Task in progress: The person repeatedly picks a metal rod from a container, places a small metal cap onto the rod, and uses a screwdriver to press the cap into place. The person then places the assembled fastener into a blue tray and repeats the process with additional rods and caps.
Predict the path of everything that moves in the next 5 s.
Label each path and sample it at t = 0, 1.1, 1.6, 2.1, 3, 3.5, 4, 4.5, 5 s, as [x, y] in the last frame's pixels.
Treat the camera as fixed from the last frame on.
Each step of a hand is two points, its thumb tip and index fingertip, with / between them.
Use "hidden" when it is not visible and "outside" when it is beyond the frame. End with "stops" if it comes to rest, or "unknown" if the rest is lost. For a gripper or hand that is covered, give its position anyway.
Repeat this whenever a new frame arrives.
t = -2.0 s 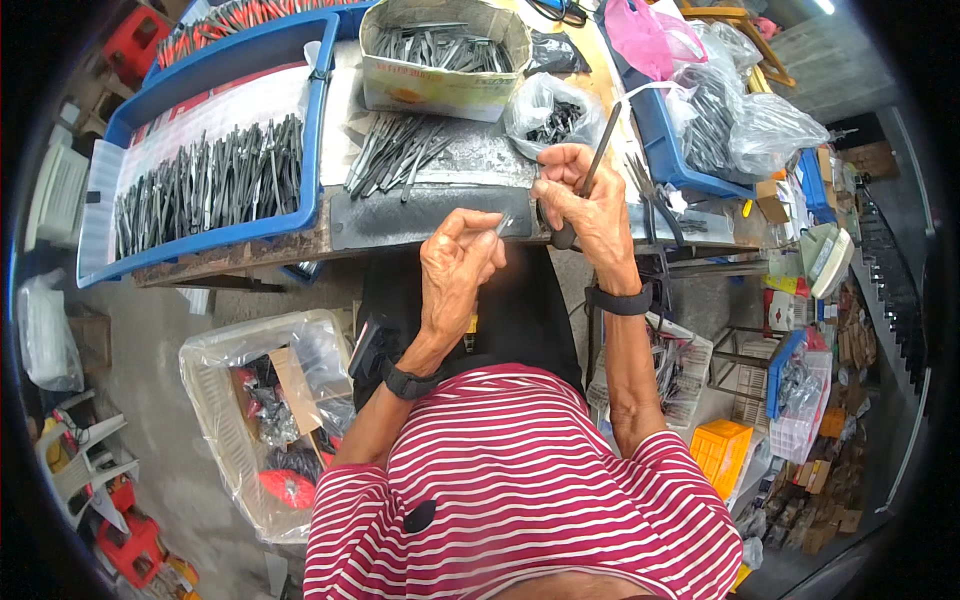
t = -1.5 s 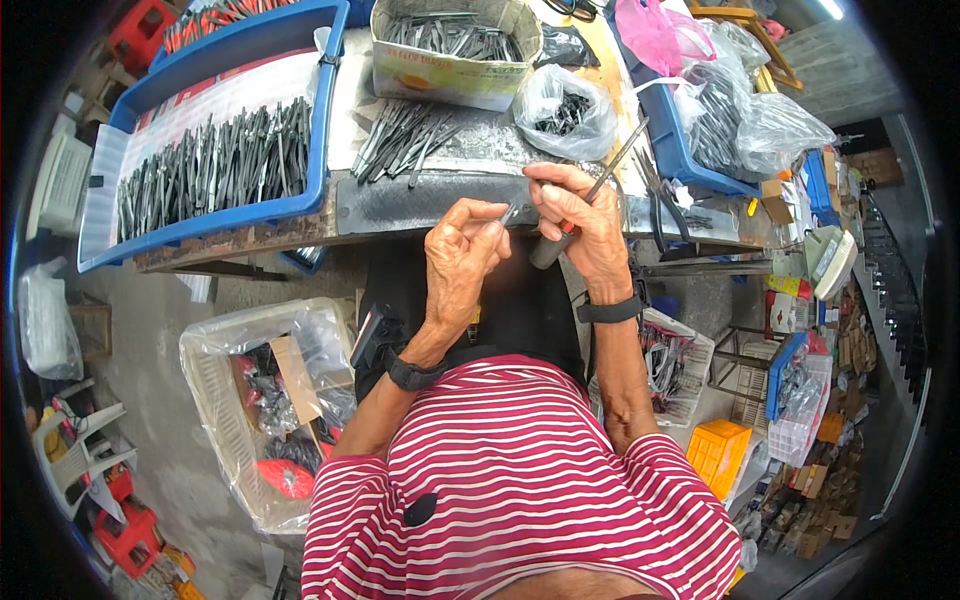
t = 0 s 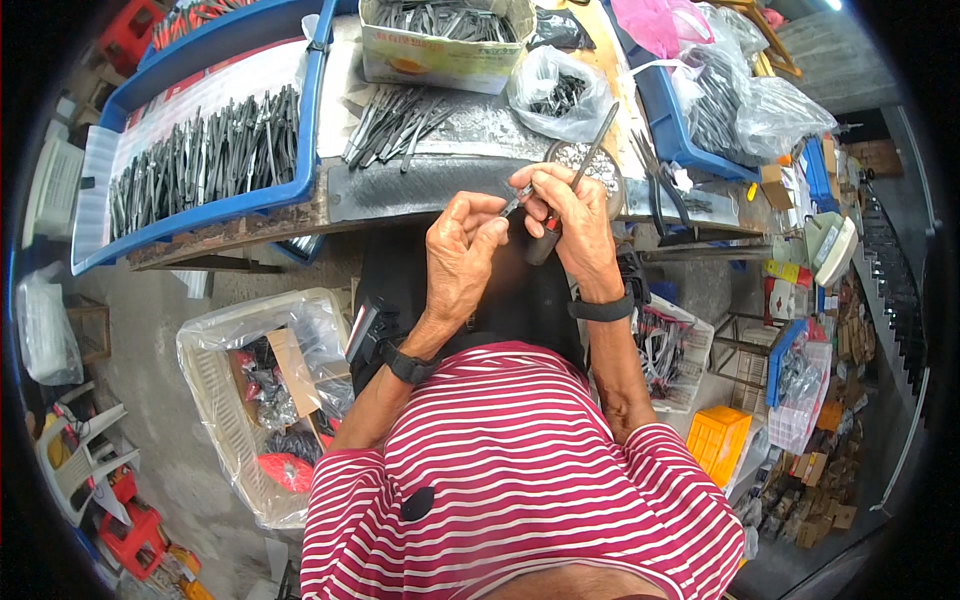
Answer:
black-handled screwdriver: [574, 183] [571, 188] [570, 188] [569, 188] [569, 189] [572, 185] [584, 180] [578, 193] [576, 204]
left hand: [504, 222]/[501, 207] [504, 223]/[501, 209] [501, 224]/[500, 214] [501, 223]/[500, 217] [502, 212]/[504, 202] [493, 202]/[501, 189] [509, 208]/[509, 194] stops
right hand: [543, 173]/[515, 183] [541, 178]/[518, 186] [539, 175]/[515, 185] [537, 178]/[513, 188] [537, 177]/[514, 186] [538, 169]/[516, 175] [541, 168]/[530, 166] [538, 173]/[525, 177] [538, 176]/[526, 184]

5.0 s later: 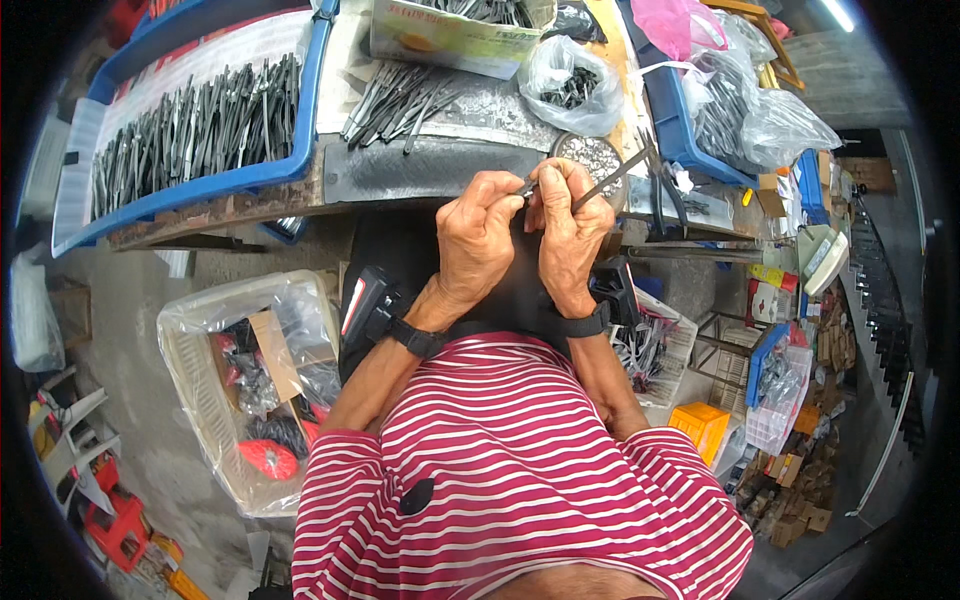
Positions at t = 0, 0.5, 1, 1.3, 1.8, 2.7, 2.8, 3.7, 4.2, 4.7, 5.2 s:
black-handled screwdriver: [585, 199] [599, 176] [582, 177] [601, 168] [690, 121] [787, 150] [655, 119] [611, 157] [595, 156] [583, 150] [560, 130]
thin dark metal rod: [525, 189] [525, 169] [541, 157] [536, 155] [532, 155] [531, 158] [531, 158] [534, 159] [544, 160] [526, 180] [514, 161]
left hand: [511, 196]/[512, 186] [512, 183]/[516, 171] [515, 176]/[521, 160] [521, 172]/[524, 156] [521, 169]/[523, 155] [518, 174]/[524, 160] [519, 174]/[525, 158] [531, 179]/[533, 160] [526, 190]/[532, 170] [524, 187]/[528, 168] [504, 170]/[510, 152]
right hand: [549, 168]/[534, 175] [555, 161]/[542, 154] [525, 171]/[537, 175] [556, 165]/[560, 153] [675, 110]/[665, 90] [765, 126]/[765, 103] [667, 107]/[662, 90] [559, 174]/[567, 155] [546, 168]/[564, 156] [540, 170]/[543, 176] [530, 150]/[523, 168]

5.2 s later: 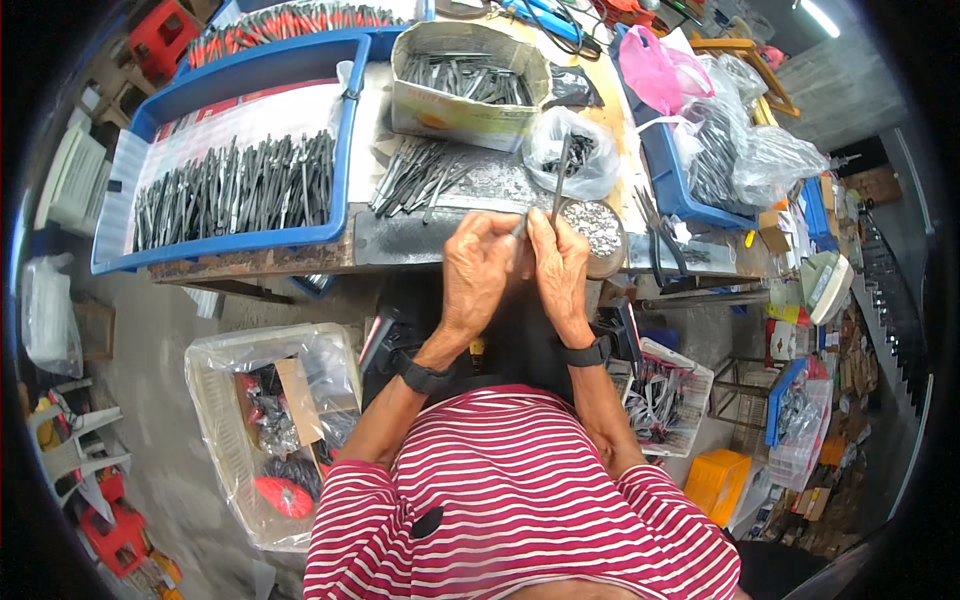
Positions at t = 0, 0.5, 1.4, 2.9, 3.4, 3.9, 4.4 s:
black-handled screwdriver: [558, 198] [605, 177] [546, 140] [603, 149] [603, 209] [572, 241] [585, 237]
thin dark metal rod: hidden hidden hidden [507, 118] [534, 176] [528, 229] [525, 262]
left hand: [511, 236]/[515, 220] [428, 177]/[435, 165] [474, 81]/[472, 78] [514, 120]/[509, 104] [529, 204]/[526, 186] [525, 260]/[527, 232] [517, 282]/[520, 264]
right hand: [532, 217]/[527, 234] [578, 191]/[575, 189] [546, 166]/[558, 158] [581, 161]/[581, 163] [558, 226]/[563, 216] [539, 270]/[535, 248] [559, 240]/[553, 235]

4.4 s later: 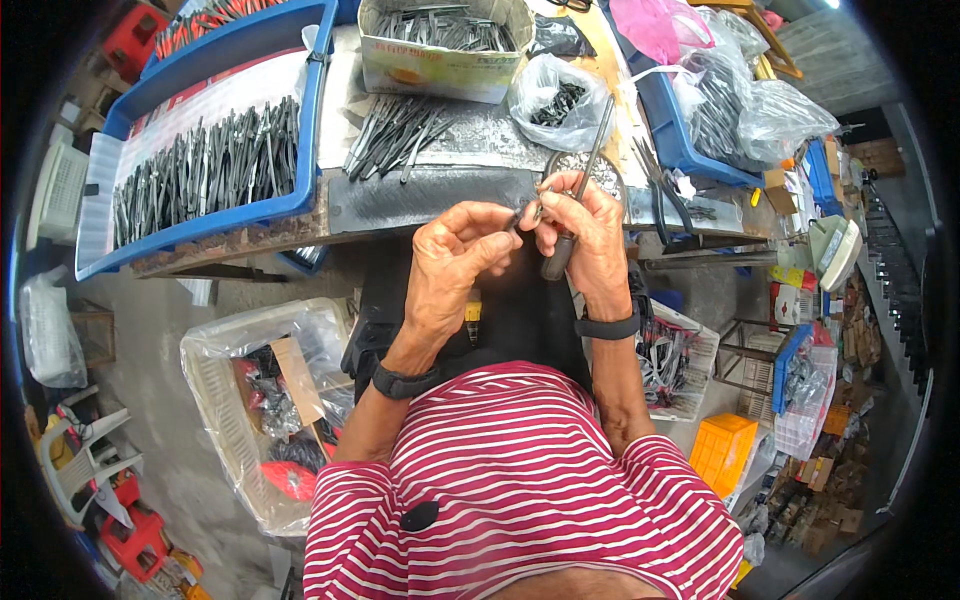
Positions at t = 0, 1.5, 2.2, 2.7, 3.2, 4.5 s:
black-handled screwdriver: [581, 189] [566, 203] [563, 203] [564, 214] [574, 227] [603, 236]
thin dark metal rod: [514, 219] [506, 248] [508, 249] [510, 252] [517, 256] [550, 257]
left hand: [507, 241]/[509, 222] [507, 268]/[517, 259] [512, 269]/[517, 259] [511, 270]/[517, 264] [521, 270]/[526, 269] [544, 269]/[552, 269]
right hand: [551, 193]/[545, 189] [532, 211]/[527, 212] [525, 218]/[524, 215] [527, 223]/[528, 222] [537, 230]/[539, 232] [568, 236]/[567, 234]

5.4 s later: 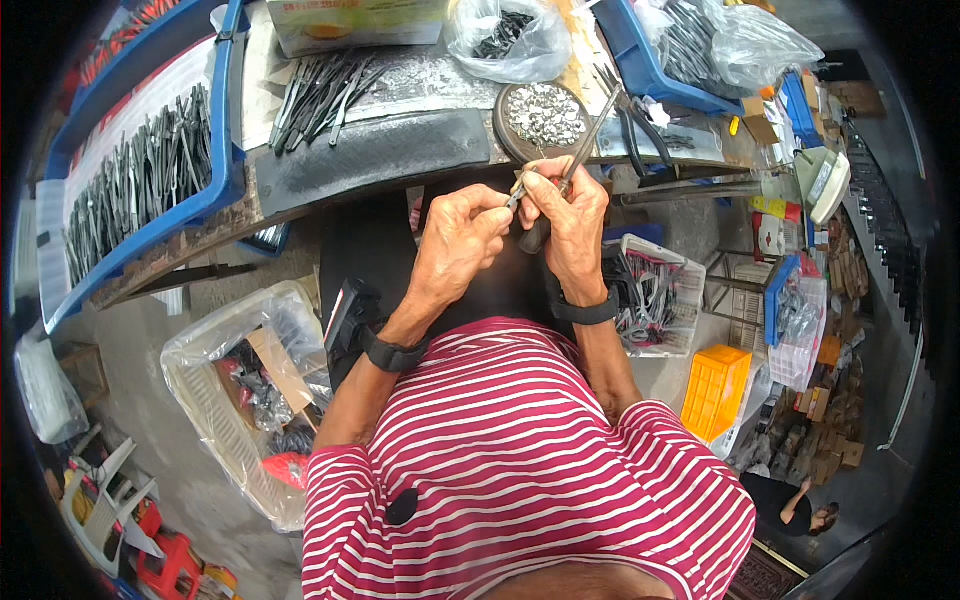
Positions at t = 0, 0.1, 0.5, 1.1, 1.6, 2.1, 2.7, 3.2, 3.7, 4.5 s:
black-handled screwdriver: [571, 171] [571, 175] [600, 175] [557, 166] [583, 161] [602, 149] [555, 146] [544, 149] [540, 153] [539, 158]
thin dark metal rod: [511, 202] [512, 201] [513, 189] [499, 167] [495, 165] [495, 165] [488, 168] stops
left hand: [509, 212]/[516, 213] [508, 215]/[515, 219] [505, 209]/[514, 208] [491, 188]/[504, 189] [487, 187]/[500, 188] [487, 189]/[498, 188] [484, 191]/[480, 187] stops
right hand: [528, 174]/[528, 174] [529, 176]/[529, 176] [562, 172]/[563, 160] [549, 177]/[556, 159] [550, 173]/[557, 165] [561, 152]/[564, 154] [501, 177]/[502, 170] [500, 176]/[504, 171] [497, 178]/[506, 175] [492, 181]/[506, 171]

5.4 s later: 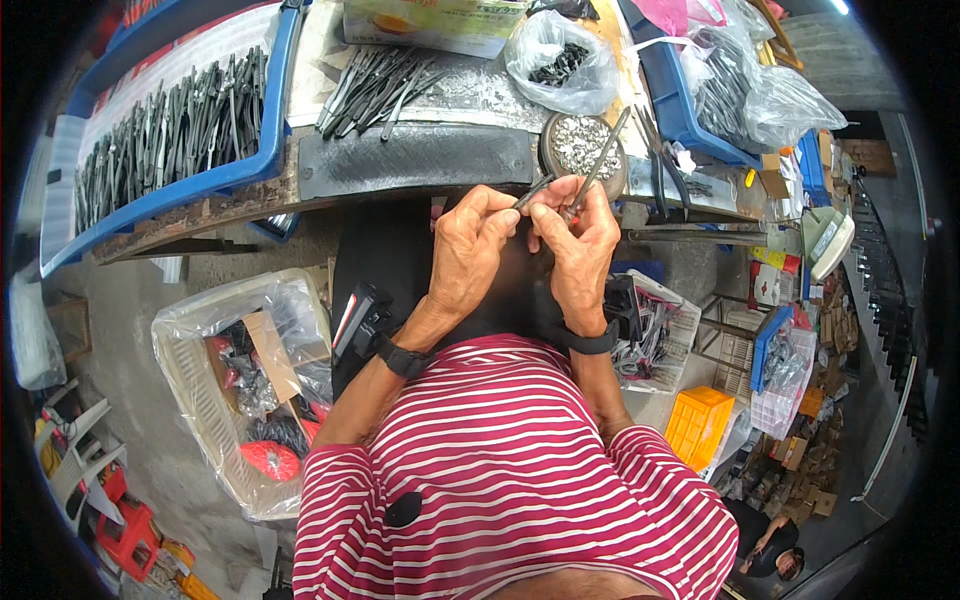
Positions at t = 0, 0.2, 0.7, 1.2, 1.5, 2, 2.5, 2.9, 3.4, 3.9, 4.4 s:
black-handled screwdriver: [585, 186] [582, 197] [580, 193] [564, 193] [562, 191] [550, 206] [549, 211] [557, 196] [651, 144] [668, 95] [754, 135]
thin dark metal rod: [528, 196] [530, 201] [525, 206] [525, 199] [525, 201] [533, 215] [538, 208] [520, 190] [513, 146] stops
left hand: [515, 213]/[517, 211] [515, 216]/[519, 216] [515, 220]/[514, 204] [511, 215]/[514, 203] [512, 217]/[515, 208] [510, 223]/[511, 216] [514, 221]/[526, 203] [500, 202]/[503, 192] [503, 157]/[499, 147] stops
right hand: [540, 202]/[553, 193] [549, 197]/[551, 185] [549, 198]/[539, 190] [533, 208]/[523, 208] [536, 207]/[526, 213] [544, 213]/[527, 213] [546, 210]/[531, 213] [532, 202]/[520, 204] [648, 141]/[632, 120] [632, 86]/[615, 62] [743, 128]/[740, 97]

